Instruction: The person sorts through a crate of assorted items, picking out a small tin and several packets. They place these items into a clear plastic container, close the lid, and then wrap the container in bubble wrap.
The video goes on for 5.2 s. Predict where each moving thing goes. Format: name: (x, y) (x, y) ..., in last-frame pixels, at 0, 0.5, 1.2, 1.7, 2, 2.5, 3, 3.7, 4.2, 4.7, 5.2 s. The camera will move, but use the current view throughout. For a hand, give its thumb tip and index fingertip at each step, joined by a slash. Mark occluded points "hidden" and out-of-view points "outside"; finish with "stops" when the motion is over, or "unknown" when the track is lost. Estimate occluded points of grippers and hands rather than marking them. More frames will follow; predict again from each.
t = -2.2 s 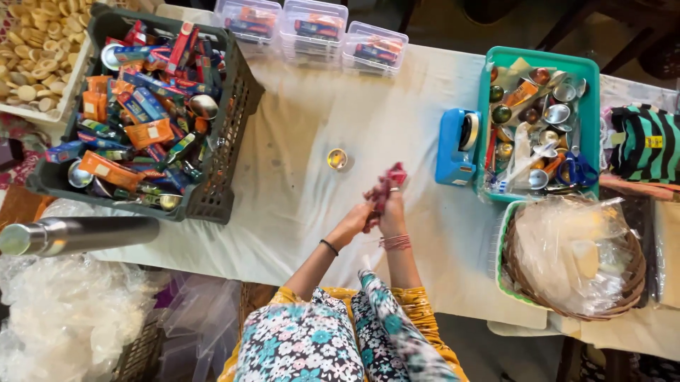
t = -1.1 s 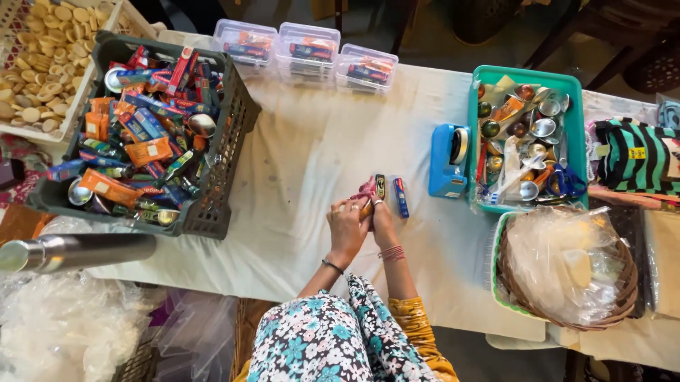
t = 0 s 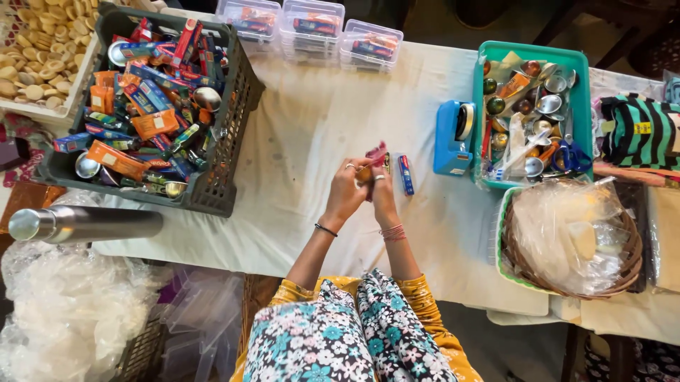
small round metal tin: (364, 175) (376, 161) (373, 163) (383, 173) (381, 175) (379, 177) (377, 179) (380, 175) hidden hidden hidden
red patterned cloth: (376, 159) (385, 166) (381, 158) (379, 164) (379, 159) (380, 159) (383, 160) (382, 163) (380, 159) (377, 160) (365, 172)
left hand: (366, 177)/(367, 161) (374, 165)/(368, 156) (371, 158)/(372, 158) (376, 164)/(378, 176) (369, 150)/(371, 161) (370, 161)/(377, 157) (377, 170)/(381, 166) (383, 179)/(378, 165) (378, 162)/(389, 170) (373, 160)/(385, 157) (350, 142)/(363, 138)
right hand: (379, 165)/(367, 165) (392, 160)/(376, 152) (388, 164)/(381, 154) (391, 164)/(383, 151) (381, 168)/(387, 149) (389, 165)/(381, 150) (391, 167)/(391, 154) (392, 168)/(393, 158) (387, 167)/(384, 157) (383, 168)/(382, 159) (371, 173)/(370, 163)

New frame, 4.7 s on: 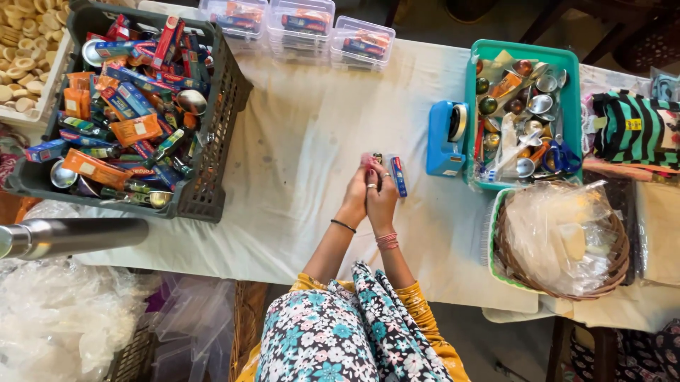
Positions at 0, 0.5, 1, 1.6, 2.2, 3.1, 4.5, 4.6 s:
small round metal tin: hidden hidden hidden (374, 181) (365, 179) hidden (346, 182) (346, 182)
red patterned cloth: (368, 163) (355, 176) (364, 168) (377, 167) (375, 174) (389, 174) (417, 191) (417, 191)
left hand: (363, 162)/(376, 158) (339, 144)/(353, 139) (360, 169)/(364, 158) (382, 181)/(366, 171) (375, 187)/(353, 162) (364, 177)/(367, 164) (385, 213)/(357, 182) (398, 224)/(375, 183)
right hand: (374, 171)/(373, 162) (362, 177)/(361, 167) (371, 175)/(368, 167) (388, 177)/(384, 166) (383, 179)/(378, 174) (388, 189)/(397, 169) (484, 221)/(484, 216) (444, 223)/(441, 214)

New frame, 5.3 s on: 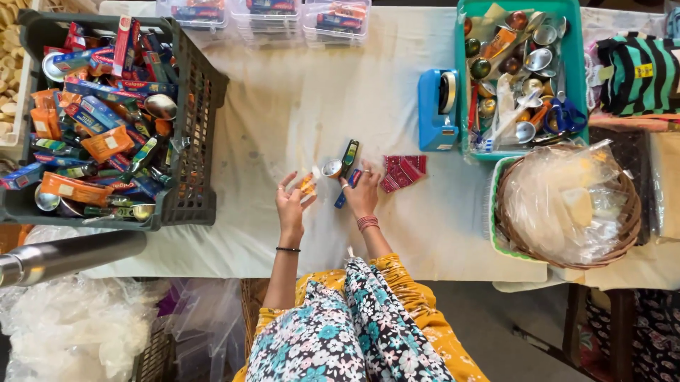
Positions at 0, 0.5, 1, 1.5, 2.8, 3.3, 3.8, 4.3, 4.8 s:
small dark green bottle: (348, 157) (355, 162) (380, 160) (345, 187) (301, 207) (307, 209) (314, 207) (319, 209) (319, 212)
blue and red toothpaste box: (347, 189) (347, 189) (347, 189) (347, 189) (351, 196) (361, 176) (352, 156) (359, 163) (354, 164)
small clear plastic bag: (305, 183) (316, 178) (323, 184) (334, 195) (308, 192) (317, 196) (327, 206) (331, 201) (333, 200)
left hand: (299, 189)/(294, 177) (313, 183)/(322, 179) (330, 187)/(332, 185) (340, 195)/(342, 184) (299, 183)/(306, 177) (315, 189)/(318, 184) (334, 196)/(333, 191) (336, 202)/(343, 188) (335, 198)/(343, 187)
right hand: (342, 179)/(364, 163) (346, 183)/(351, 164) (408, 151)/(405, 142) (363, 163)/(358, 161) (362, 162)/(365, 157) (366, 169)/(375, 154) (371, 141)/(381, 131) (370, 138)/(378, 141) (370, 143)/(382, 132)

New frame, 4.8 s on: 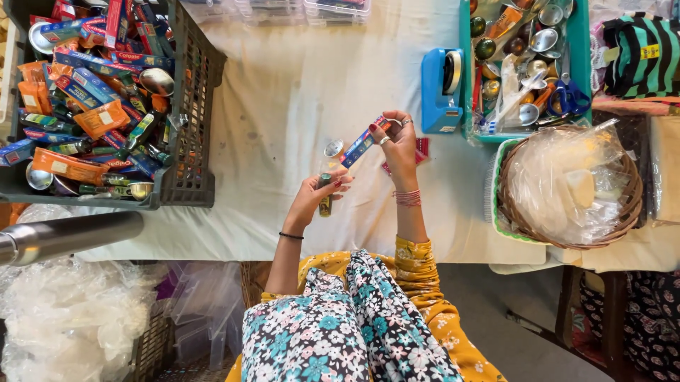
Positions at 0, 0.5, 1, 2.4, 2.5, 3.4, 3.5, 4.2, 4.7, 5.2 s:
small round metal tin: (334, 149) (334, 149) (334, 149) (334, 149) (334, 149) (334, 149) (334, 149) (339, 151) (370, 125) (348, 166)
small dark green bottle: (325, 194) (327, 197) (327, 198) (330, 189) (329, 188) (327, 193) (327, 194) (302, 184) (312, 183) (315, 183)
blue and red toothpaste box: (362, 143) (361, 147) (373, 137) (358, 180) (357, 177) (352, 167) (351, 167) (312, 178) (324, 178) (328, 181)
small clear plastic bag: (335, 185) (342, 189) (339, 191) (348, 196) (347, 195) (340, 183) (341, 183) (318, 178) (329, 182) (334, 183)
left hand: (337, 183)/(345, 171) (338, 181)/(346, 172) (333, 174)/(348, 168) (345, 187)/(350, 175) (345, 186)/(351, 175) (323, 165)/(343, 165) (326, 163)/(346, 164) (309, 165)/(310, 155) (327, 171)/(327, 160) (331, 175)/(330, 164)
right hand: (374, 125)/(386, 114) (376, 135)/(374, 114) (393, 121)/(394, 104) (370, 176)/(362, 174) (367, 174)/(360, 173) (358, 140)/(367, 119) (354, 140)/(362, 122) (336, 165)/(337, 145) (373, 130)/(389, 122) (353, 160)/(343, 155)

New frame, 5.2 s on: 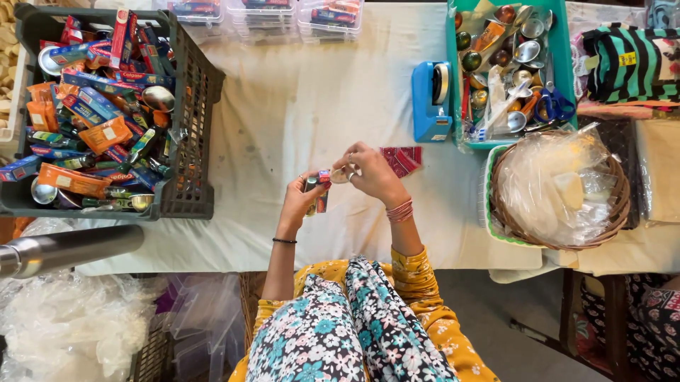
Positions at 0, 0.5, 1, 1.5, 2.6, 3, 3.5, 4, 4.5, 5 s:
small dark green bottle: (310, 193) (311, 188) (319, 182) (322, 181) (327, 159) stops
blue and red toothpaste box: (323, 190) (323, 187) (328, 177) (332, 175) (339, 160) stops
small clear plastic bag: (328, 192) (330, 188) (336, 181) (340, 177) (342, 159) stops
clear hinged plastic container: hidden hidden hidden hidden hidden hidden hidden (198, 314) (202, 345) (256, 282)
left hand: (326, 184)/(325, 174) (323, 181)/(324, 170) (323, 177)/(326, 162) (318, 163)/(323, 156) (342, 199)/(320, 174) (255, 271)/(240, 266) (217, 308)/(181, 308) (212, 308)/(192, 301) (181, 333)/(152, 331) (225, 311)/(209, 294)
right hand: (346, 168)/(336, 164) (342, 181)/(336, 180) (341, 175)/(339, 168) (351, 165)/(347, 162) (369, 161)/(362, 165) (373, 163)/(368, 167) (376, 187)/(376, 183) (376, 202)/(377, 197) (377, 198)/(375, 196) (377, 194)/(375, 192)

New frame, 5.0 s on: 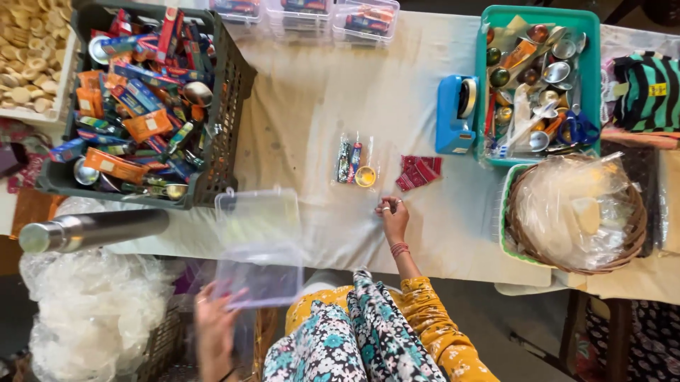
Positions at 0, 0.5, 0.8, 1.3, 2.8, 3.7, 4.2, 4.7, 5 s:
small round metal tin: (365, 177) (365, 177) (362, 179) (364, 168) hidden (328, 190) (328, 190) (332, 187) (336, 189)
small dark green bottle: (343, 161) (343, 161) (340, 165) (355, 152) (317, 162) (312, 159) (312, 159) (325, 165) (335, 167)
blue and red toothpaste box: (355, 162) (355, 162) (351, 166) (367, 149) (331, 169) (323, 168) (323, 168) (335, 172) (342, 174)
small clear plastic bag: (358, 161) (358, 161) (355, 165) (371, 155) (332, 175) (325, 173) (325, 173) (335, 178) (342, 179)
clear hinged plastic container: (260, 274) (308, 202) (310, 203) (323, 186) (338, 183) (334, 193) (339, 177) stops
left hand: (229, 299)/(215, 281) (297, 226)/(275, 209) (297, 219)/(278, 206) (313, 203)/(286, 187) (337, 199)/(335, 176) (286, 169)/(282, 165) (342, 209)/(338, 176) (338, 205)/(336, 175) (335, 202)/(340, 178)
right hand: (385, 201)/(383, 198) (383, 188)/(381, 187) (371, 163)/(376, 165) (395, 167)/(397, 168) (352, 194)/(355, 189) (348, 199)/(350, 180) (397, 183)/(397, 178) (354, 200)/(361, 174) (357, 198)/(362, 176)

